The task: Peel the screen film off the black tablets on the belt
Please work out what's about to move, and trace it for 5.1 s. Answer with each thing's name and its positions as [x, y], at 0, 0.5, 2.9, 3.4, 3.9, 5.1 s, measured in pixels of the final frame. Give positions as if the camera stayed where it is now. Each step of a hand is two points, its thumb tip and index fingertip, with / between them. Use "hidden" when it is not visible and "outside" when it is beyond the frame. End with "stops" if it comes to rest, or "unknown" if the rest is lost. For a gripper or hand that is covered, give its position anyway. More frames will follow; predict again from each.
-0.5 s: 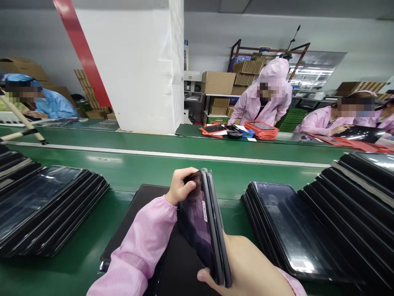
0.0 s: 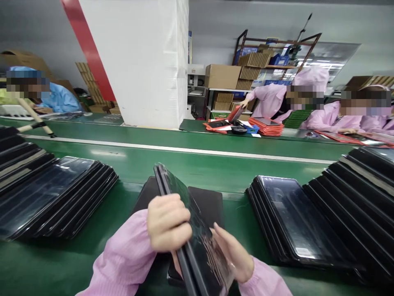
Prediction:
dark grey tablet: [197, 234] [190, 213] [185, 206] [177, 209] [177, 206] [228, 213]
dark grey tablet: [183, 257] hidden hidden hidden hidden [133, 205]
clear plastic film: [200, 234] [190, 211] hidden hidden [135, 209] hidden
left hand: [192, 229]/[185, 234] [158, 233]/[175, 216] [169, 240]/[172, 224] [161, 229]/[164, 219] [163, 231]/[164, 225] [128, 217]/[126, 212]
right hand: [214, 222]/[199, 223] [201, 218]/[202, 211] unknown

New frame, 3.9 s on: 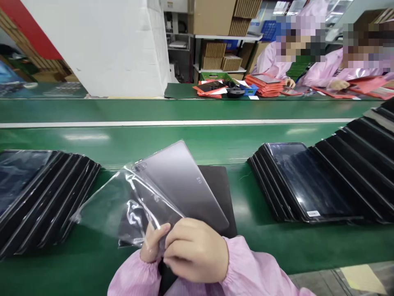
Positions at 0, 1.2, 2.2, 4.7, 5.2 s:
dark grey tablet: [182, 189] [252, 198] [213, 209] hidden hidden
dark grey tablet: hidden [129, 197] [130, 199] [215, 225] [215, 224]
clear plastic film: hidden [129, 197] [130, 199] [136, 280] [169, 251]
left hand: [170, 219]/[170, 211] [126, 211]/[122, 205] [125, 214]/[124, 212] [192, 258]/[188, 243] [190, 263]/[189, 243]
right hand: [165, 252]/[168, 262] [260, 228]/[267, 219] [196, 245]/[183, 235] outside unknown

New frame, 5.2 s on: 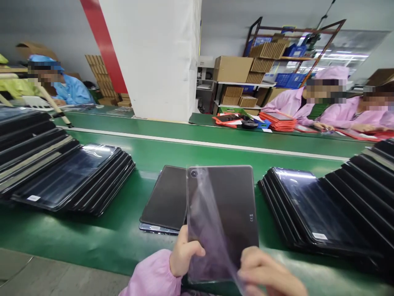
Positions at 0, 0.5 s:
dark grey tablet: [222, 222] [210, 213]
clear plastic film: [183, 232] [210, 213]
left hand: [198, 250]/[198, 234] [189, 219]/[192, 205]

